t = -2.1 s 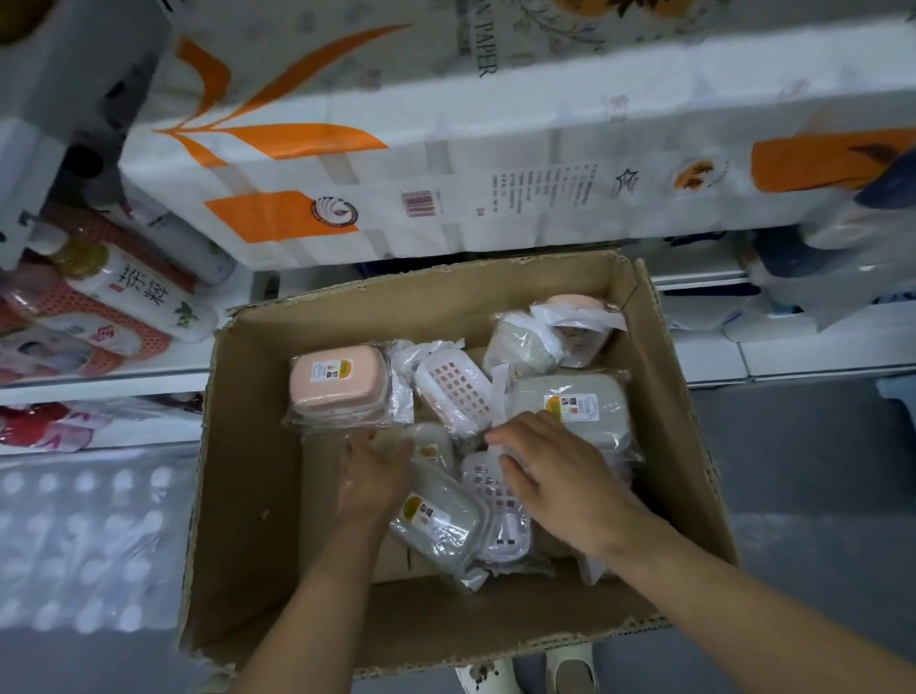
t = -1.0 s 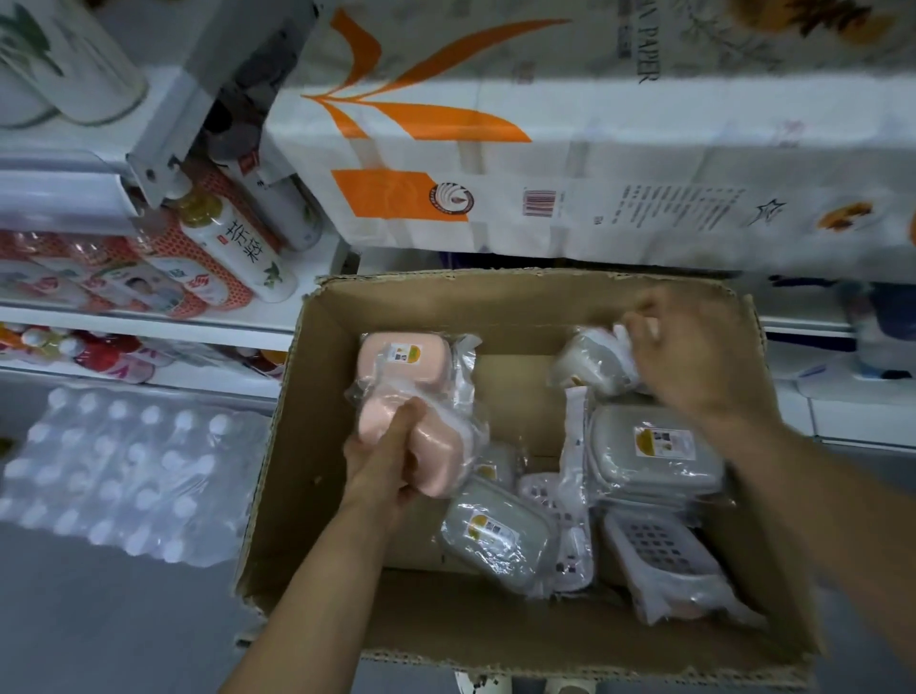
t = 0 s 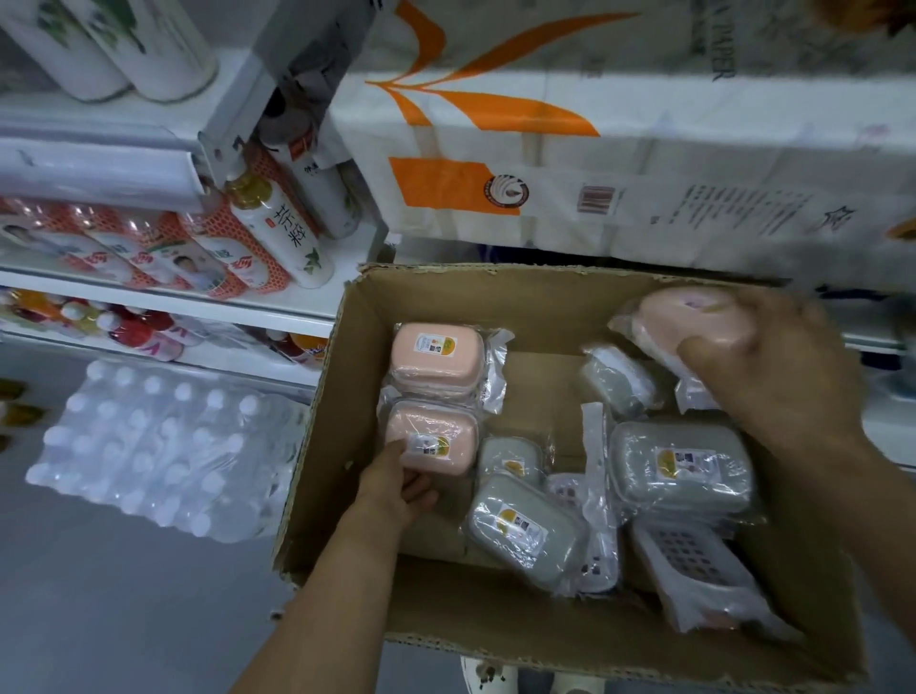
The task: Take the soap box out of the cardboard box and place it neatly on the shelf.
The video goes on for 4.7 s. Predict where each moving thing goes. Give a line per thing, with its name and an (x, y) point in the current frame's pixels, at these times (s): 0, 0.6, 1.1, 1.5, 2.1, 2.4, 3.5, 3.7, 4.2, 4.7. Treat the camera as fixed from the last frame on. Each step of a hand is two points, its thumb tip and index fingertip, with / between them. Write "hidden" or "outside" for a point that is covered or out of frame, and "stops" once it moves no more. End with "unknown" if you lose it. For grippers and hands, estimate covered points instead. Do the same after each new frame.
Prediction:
pink soap box: (691, 326) (410, 429) (432, 431) stops
pink soap box: (698, 572) (698, 572) (698, 572) (698, 572) (698, 572) (698, 572) (698, 572) (695, 569) (552, 459) (434, 345)
gray-green soap box: (620, 381) (620, 381) (623, 364) (641, 382) hidden hidden hidden hidden hidden hidden
gray-green soap box: (681, 467) (681, 467) (681, 467) (681, 467) (665, 388) (635, 370) hidden hidden hidden hidden
gray-green soap box: (527, 529) (527, 529) (527, 529) (527, 529) (540, 538) (538, 534) (659, 359) stops
left hand: (412, 440)/(421, 451) (365, 444)/(399, 453) (512, 439)/(496, 412) (554, 438)/(540, 408) (500, 557)/(558, 477) (517, 563)/(553, 478) (564, 515)/(570, 479) (580, 546)/(578, 504) (556, 526)/(534, 402) (427, 381)/(407, 319)
right hand: (682, 342)/(734, 297) (427, 460)/(408, 402) (615, 366)/(647, 354) (657, 400)/(667, 340) (640, 429)/(669, 348) (643, 397)/(633, 332) (677, 573)/(679, 540) (697, 593)/(707, 585) (602, 435)/(583, 436) (488, 535)/(500, 444)

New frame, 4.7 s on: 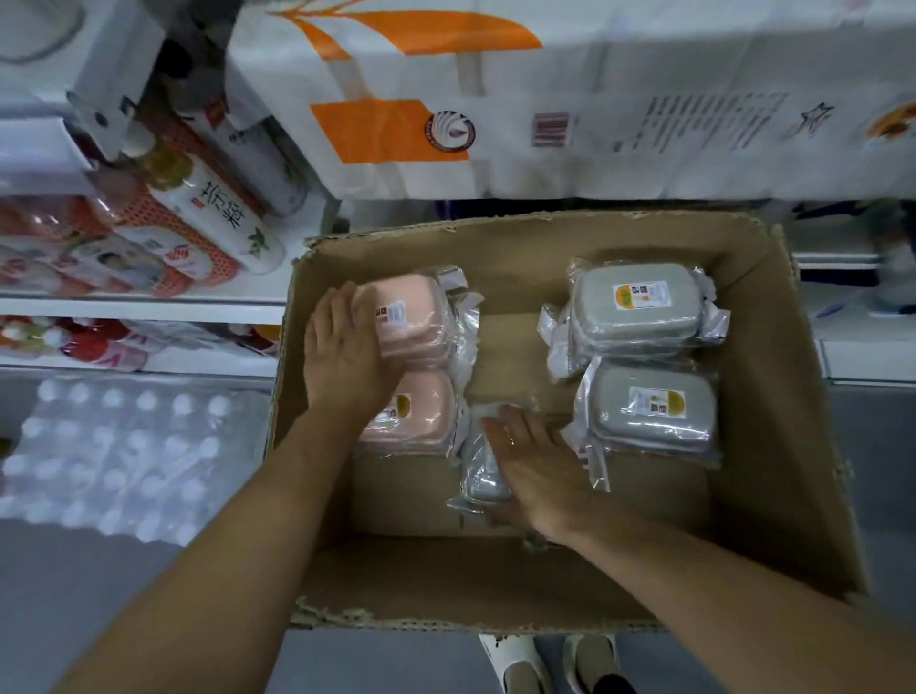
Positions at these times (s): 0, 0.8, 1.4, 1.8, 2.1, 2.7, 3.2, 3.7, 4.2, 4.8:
pink soap box: (401, 316) (392, 318) (392, 318) (392, 318) (392, 318) (382, 316) (400, 300) (663, 162) hidden hidden
pink soap box: (587, 498) (587, 498) (565, 463) (536, 473) (507, 473) (350, 434) (331, 419) (175, 311) hidden hidden
gray-green soap box: (490, 467) (493, 488) (629, 389) (648, 389) (650, 405) stops
left hand: (398, 356)/(367, 293) (413, 450)/(416, 397) (644, 519)/(561, 451) (543, 496)/(516, 462) (469, 516)/(484, 488) (392, 439)/(315, 419) (373, 449)/(304, 393) (278, 472)/(82, 184) unknown
right hand: (480, 505)/(482, 412) (479, 503)/(496, 447) (670, 375)/(682, 355) (648, 416)/(699, 348) (559, 423)/(570, 390) (387, 343)/(382, 277) (395, 346)/(398, 247) (712, 341)/outside unknown

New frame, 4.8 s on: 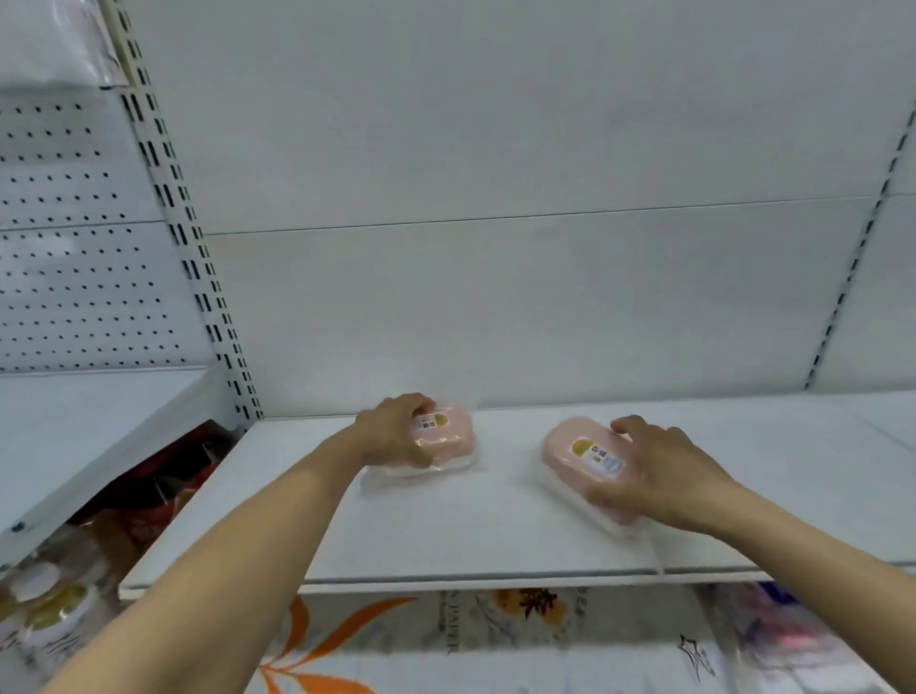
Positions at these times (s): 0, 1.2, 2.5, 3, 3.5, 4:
pink soap box: (591, 462) (428, 357) hidden hidden hidden (429, 386)
pink soap box: (434, 436) (429, 416) (428, 423) stops
left hand: (441, 460)/(433, 409) (395, 443)/(368, 415) outside outside outside outside
right hand: (584, 486)/(609, 424) (426, 377)/(435, 330) outside outside outside outside

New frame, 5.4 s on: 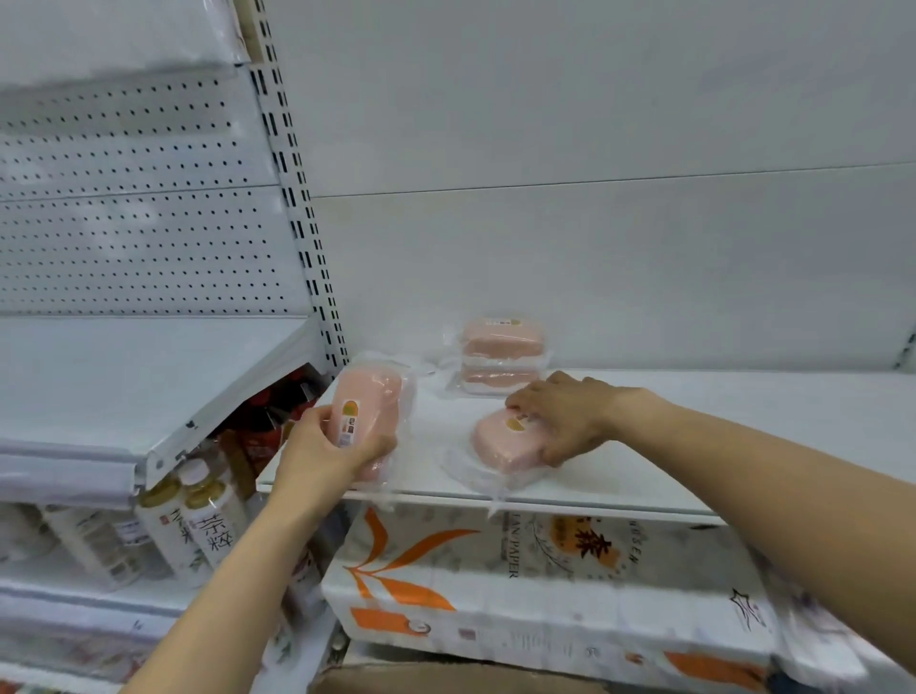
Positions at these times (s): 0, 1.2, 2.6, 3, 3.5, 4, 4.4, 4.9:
pink soap box: (366, 415) (478, 355) (496, 375) stops
pink soap box: (512, 438) (498, 416) stops
pink soap box: outside outside outside outside outside outside outside (400, 636)
left hand: (394, 436)/(349, 406) (417, 368)/(386, 353) (409, 530)/(399, 475) outside outside outside outside outside/(331, 687)
right hand: (526, 462)/(509, 404) (500, 338)/(502, 343) (490, 506)/(493, 456) outside outside outside outside (405, 684)/(394, 670)

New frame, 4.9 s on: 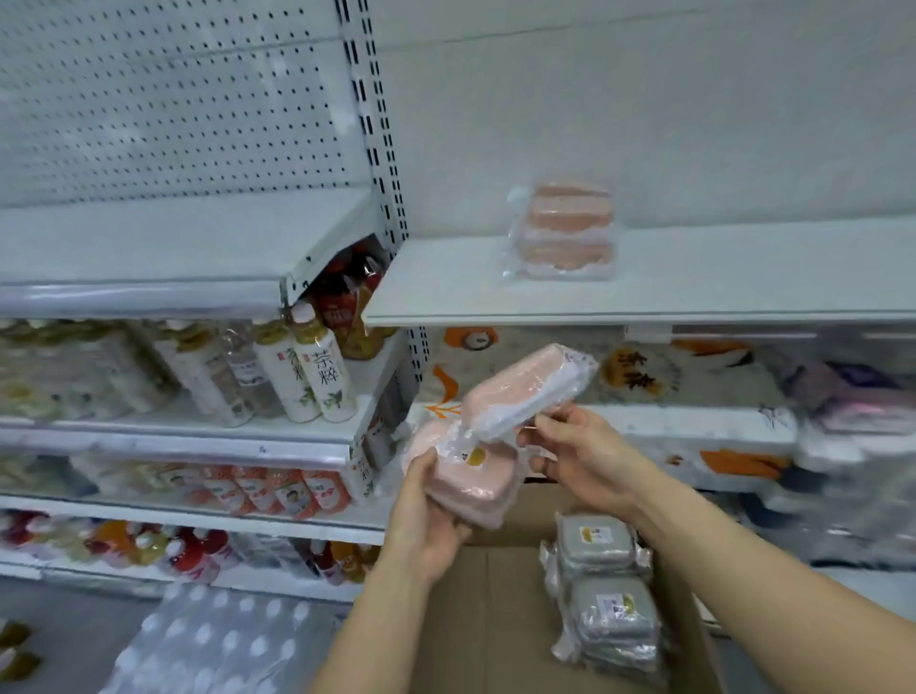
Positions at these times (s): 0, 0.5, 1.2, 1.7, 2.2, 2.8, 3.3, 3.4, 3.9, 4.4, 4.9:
pink soap box: (465, 469) (428, 355) (495, 160) (499, 168) (555, 120) (570, 176) stops
pink soap box: (522, 392) (521, 301) (605, 92) (568, 156) stops
gray-green soap box: (595, 541) (595, 541) (595, 541) (595, 541) (595, 541) (595, 541) (595, 541) (595, 541) (595, 541) (603, 540) (565, 518)
gray-green soap box: (614, 608) (614, 608) (614, 608) (614, 608) (614, 608) (614, 608) (614, 608) (614, 608) (613, 603) (604, 616) (670, 596)
left hand: (437, 453)/(454, 453) (473, 358)/(447, 348) (490, 119)/(485, 147) (491, 148)/(492, 157) (552, 103)/(561, 119) (522, 168)/(509, 179) (560, 356)/(532, 332) (561, 432)/(540, 411) (576, 555)/(564, 538) (592, 559)/(586, 507) (580, 557)/(539, 515)
right hand: (530, 422)/(522, 411) (561, 372)/(557, 314) (624, 125)/(623, 77) (587, 170)/(581, 140) (574, 143)/(558, 89) (590, 195)/(575, 153) (636, 346)/(623, 314) (642, 432)/(629, 403) (639, 629)/(619, 556) (633, 639)/(612, 570) (706, 632)/(674, 542)

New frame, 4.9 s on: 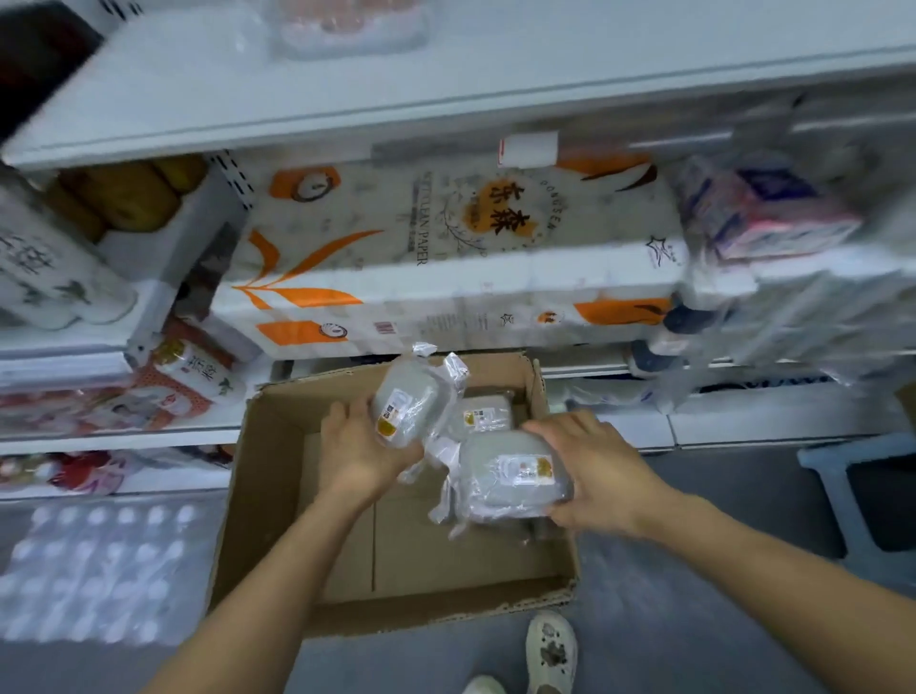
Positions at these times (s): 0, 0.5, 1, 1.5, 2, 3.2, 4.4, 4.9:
gray-green soap box: (409, 402) (404, 328) outside outside outside outside outside hidden
gray-green soap box: (514, 474) (680, 323) outside outside outside outside outside hidden
left hand: (421, 445)/(380, 403) (451, 398)/(376, 300) (752, 41)/outside outside outside outside (458, 407)/(428, 391) (480, 465)/(463, 513)
right hand: (541, 509)/(521, 417) (663, 367)/(696, 274) outside outside outside outside (557, 374)/(526, 341) (478, 433)/(461, 391)

